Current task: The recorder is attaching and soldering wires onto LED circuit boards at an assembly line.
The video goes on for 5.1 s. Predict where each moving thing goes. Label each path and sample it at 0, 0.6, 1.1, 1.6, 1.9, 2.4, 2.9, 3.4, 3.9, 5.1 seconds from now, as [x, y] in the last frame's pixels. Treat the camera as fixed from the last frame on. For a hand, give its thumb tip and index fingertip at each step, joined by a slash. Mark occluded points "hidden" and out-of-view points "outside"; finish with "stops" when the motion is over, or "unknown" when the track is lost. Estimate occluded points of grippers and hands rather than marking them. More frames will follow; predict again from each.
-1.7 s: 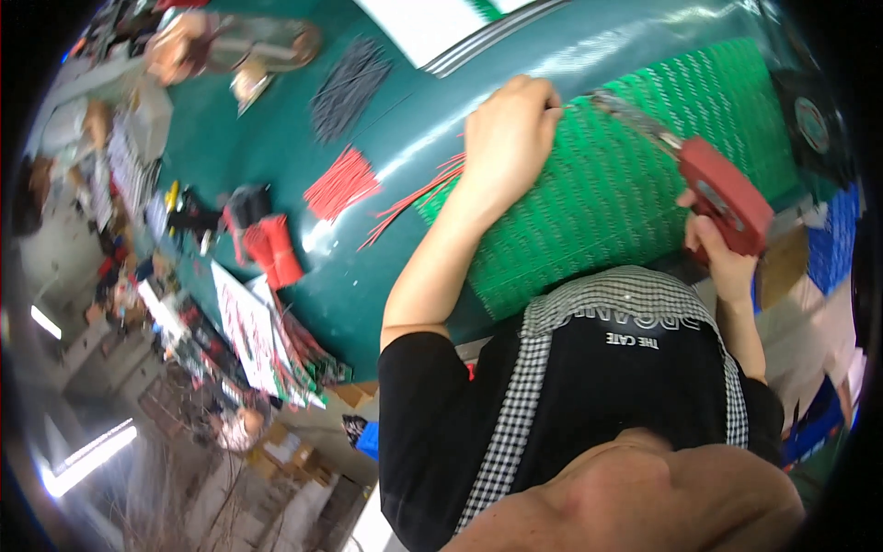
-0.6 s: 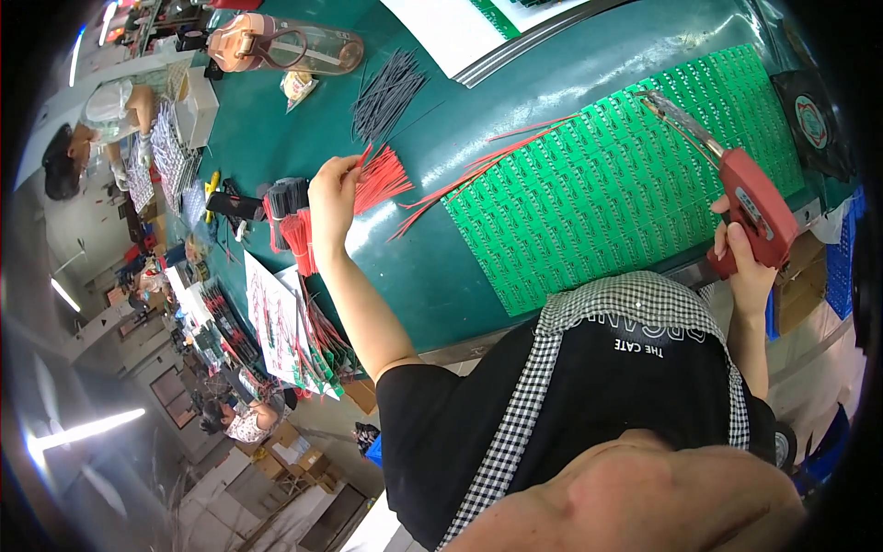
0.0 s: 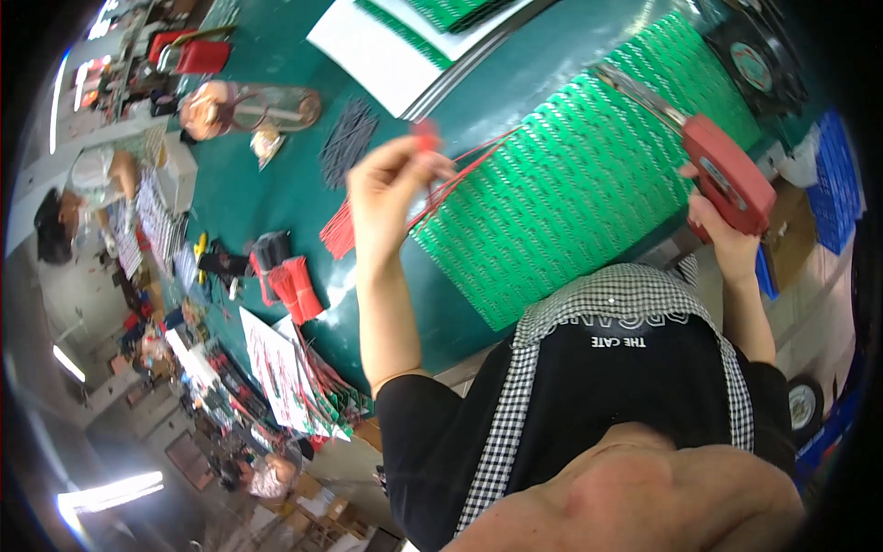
red soldering gun: [717, 163] [650, 200] [676, 157] [660, 165] [659, 169] [662, 167] [678, 156] [672, 160] [682, 152] [684, 155]
small bunch of red wires: [426, 141] [599, 238] [458, 138] [457, 153] [457, 151] [457, 150] [469, 130] [469, 133] [467, 131] [477, 129]
left hand: [432, 159]/[437, 151] [616, 204]/[622, 204] [513, 140]/[525, 123] [520, 151]/[528, 132] [518, 153]/[528, 131] [520, 152]/[528, 131] [530, 135]/[542, 118] stops
right hand: [693, 196]/[696, 155] [663, 222]/[669, 154] [670, 192]/[663, 159] [651, 204]/[650, 174] [651, 209]/[652, 176] [655, 205]/[652, 167] [670, 190]/[665, 168] [663, 198]/[663, 170] [674, 190]/[668, 153] [676, 191]/[672, 158]

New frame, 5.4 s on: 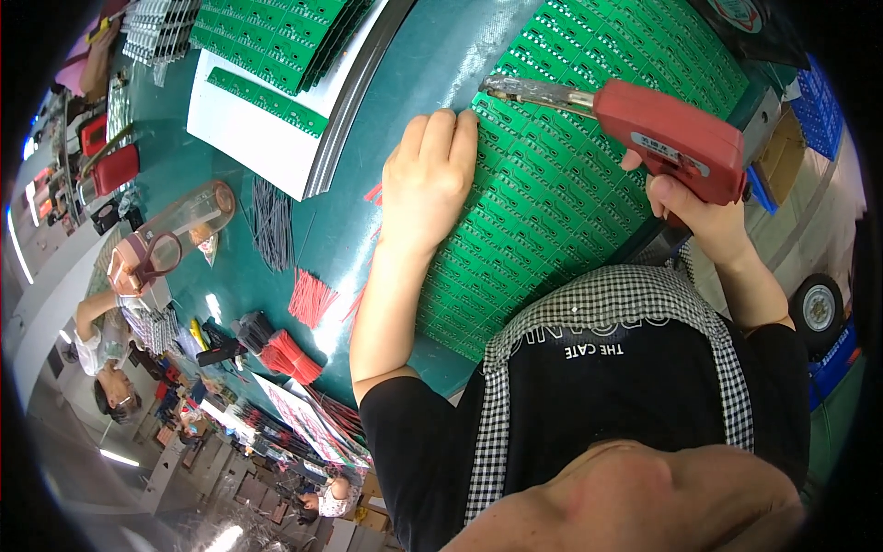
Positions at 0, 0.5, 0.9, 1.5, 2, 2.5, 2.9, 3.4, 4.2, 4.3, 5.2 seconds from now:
red soldering gun: [657, 131] [641, 143] [656, 130] [657, 125] [654, 129] [678, 113] [669, 112] [665, 116] [688, 98] [685, 102] [683, 104]
small bunch of red wires: [382, 190] [384, 191] [384, 192] [391, 178] [393, 181] [392, 174] [397, 155] [398, 157] [400, 138] stops
left hand: [458, 146]/[468, 114] [461, 145]/[470, 115] [462, 143]/[472, 116] [478, 122]/[480, 100] [472, 127]/[478, 100] [477, 113]/[481, 93] [483, 102]/[490, 77] [485, 107]/[492, 82] [494, 89]/[502, 64] stops
right hand: [647, 183]/[640, 142] [636, 198]/[633, 154] [652, 179]/[643, 136] [655, 175]/[648, 149] [651, 180]/[646, 144] [672, 160]/[662, 137] [663, 158]/[658, 137] [661, 166]/[656, 137] [680, 143]/[670, 119] [677, 145]/[667, 123] [677, 148]/[670, 127]

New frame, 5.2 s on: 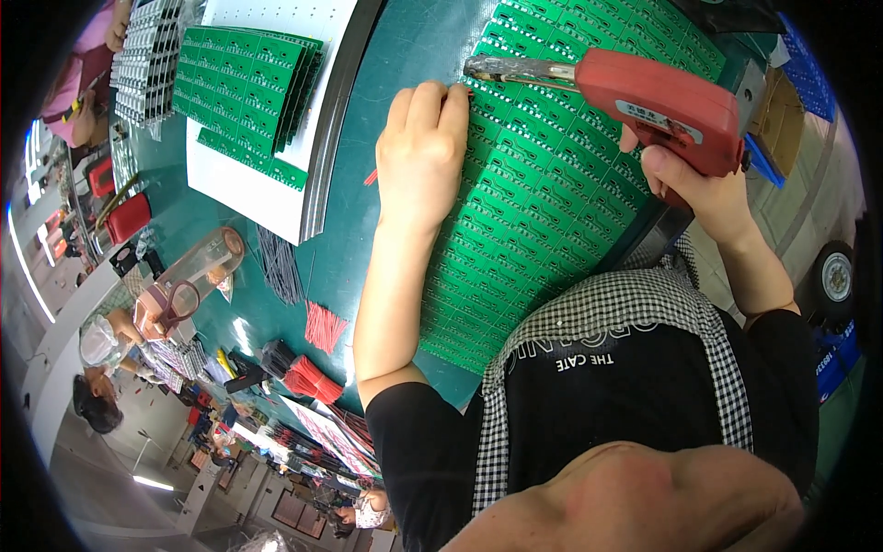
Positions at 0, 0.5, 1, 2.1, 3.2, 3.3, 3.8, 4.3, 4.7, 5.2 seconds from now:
red soldering gun: [644, 101] [641, 98] [655, 92] [668, 78] [644, 93] [643, 94] [659, 87] [678, 72] [674, 49] [661, 75]
small bunch of red wires: [375, 175] [379, 182] [381, 183] [420, 95] [429, 92] [429, 91] [431, 88] [391, 72] [444, 60] [384, 141]
left hand: [455, 118]/[458, 89] [458, 114]/[458, 91] [456, 113]/[460, 90] [427, 88]/[420, 78] [454, 90]/[447, 90] [453, 91]/[446, 91] [452, 91]/[444, 95] [419, 73]/[401, 70] [445, 65]/[435, 61] [463, 97]/[468, 65]
right hand: [640, 152]/[634, 128] [638, 152]/[636, 130] [653, 145]/[640, 117] [666, 126]/[649, 99] [639, 143]/[638, 130] [639, 145]/[637, 128] [654, 139]/[638, 112] [677, 119]/[654, 92] [673, 100]/[653, 76] [658, 124]/[648, 99]

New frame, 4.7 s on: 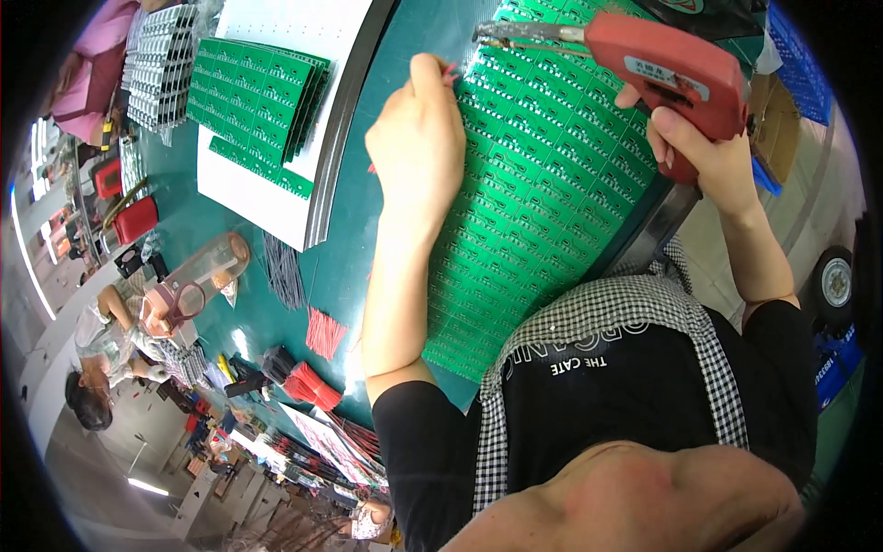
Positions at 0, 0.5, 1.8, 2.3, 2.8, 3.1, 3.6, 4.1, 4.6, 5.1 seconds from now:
red soldering gun: [657, 63] [645, 89] [633, 94] [642, 87] [643, 87] [651, 78] [646, 70] [642, 74] [655, 70] [660, 56]
small bunch of red wires: [444, 79] [387, 155] [390, 155] [388, 154] [386, 154] [383, 156] [392, 161] stops
left hand: [445, 84]/[436, 80] [462, 114]/[466, 84] [464, 116]/[465, 90] [463, 114]/[465, 91] [460, 111]/[463, 91] [461, 104]/[462, 87] [471, 79]/[473, 66] unknown
right hand: [655, 113]/[638, 91] [642, 136]/[633, 113] [632, 144]/[630, 120] [642, 137]/[636, 114] [643, 135]/[632, 106] [654, 124]/[638, 102] [647, 113]/[641, 105] [642, 119]/[637, 106] [657, 111]/[641, 95] [660, 100]/[644, 89]

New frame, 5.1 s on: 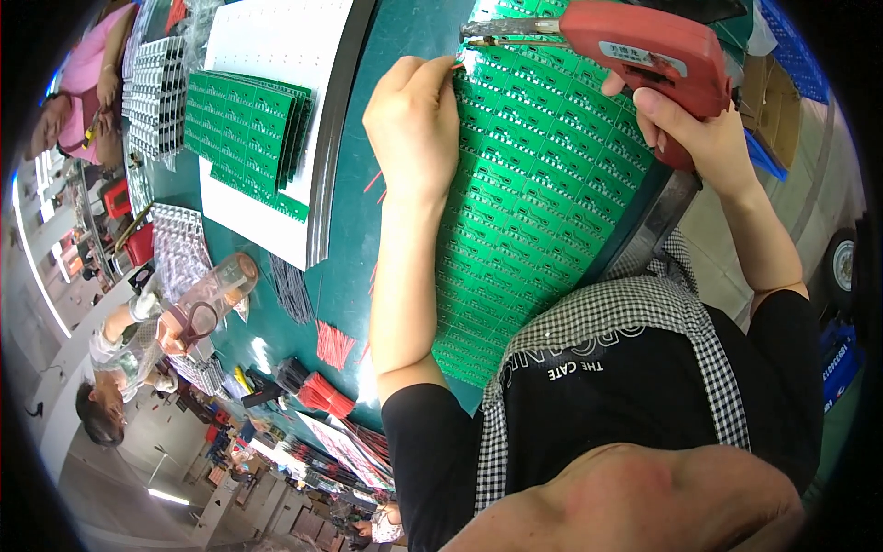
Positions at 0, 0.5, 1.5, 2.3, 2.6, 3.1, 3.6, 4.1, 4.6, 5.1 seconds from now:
red soldering gun: [633, 47] [626, 53] [621, 58] hidden hidden [809, 92] [752, 59] [729, 57] [760, 56] [655, 51]
small bunch of red wires: [379, 181] [382, 178] [383, 181] [437, 71] [476, 63] hidden hidden hidden hidden [426, 84]
left hand: [446, 78]/[447, 65] [457, 79]/[452, 67] [452, 79]/[454, 66] [425, 76]/[419, 61] [480, 86]/[483, 57] [576, 100]/[577, 77] [488, 66]/[482, 50] [467, 77]/[464, 71] [455, 92]/[449, 74] [441, 79]/[437, 75]

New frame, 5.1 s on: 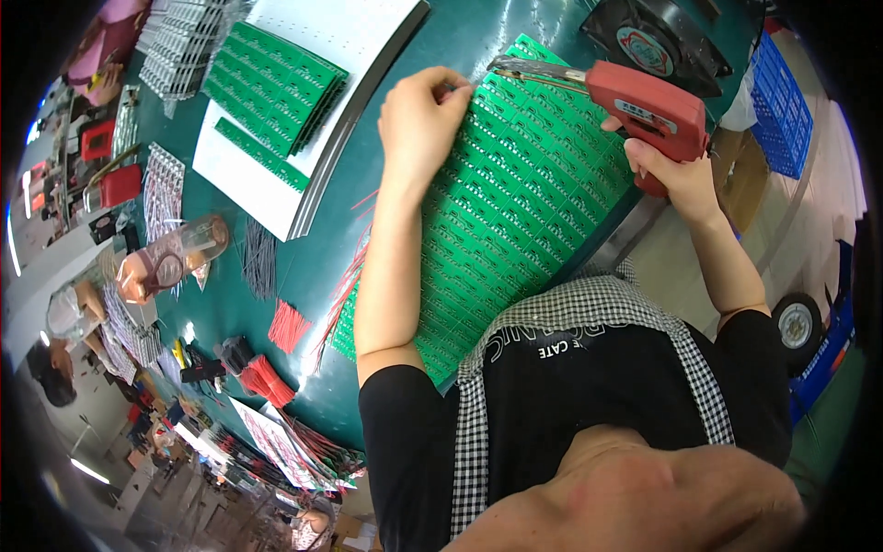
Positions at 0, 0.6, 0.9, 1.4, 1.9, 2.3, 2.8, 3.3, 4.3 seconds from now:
red soldering gun: [637, 105] [644, 92] [645, 89] [660, 103] [685, 135] [673, 118] [617, 116] [616, 115] [612, 125]
small bunch of red wires: [450, 91] [455, 196] [454, 194] hidden hidden hidden [460, 110] [463, 112] hidden
left hand: [465, 90]/[460, 86] [542, 174]/[539, 161] [534, 178]/[532, 166] [512, 150]/[506, 141] [474, 96]/[469, 95] [460, 93]/[452, 93] [470, 103]/[461, 104] [471, 103]/[464, 102] unknown
right hand: [630, 140]/[622, 106] [643, 119]/[624, 90] [651, 109]/[622, 77] [666, 122]/[642, 84] [690, 153]/[664, 116] [666, 148]/[648, 114] [611, 146]/[606, 133] [612, 147]/[608, 135] [608, 161]/[607, 138]

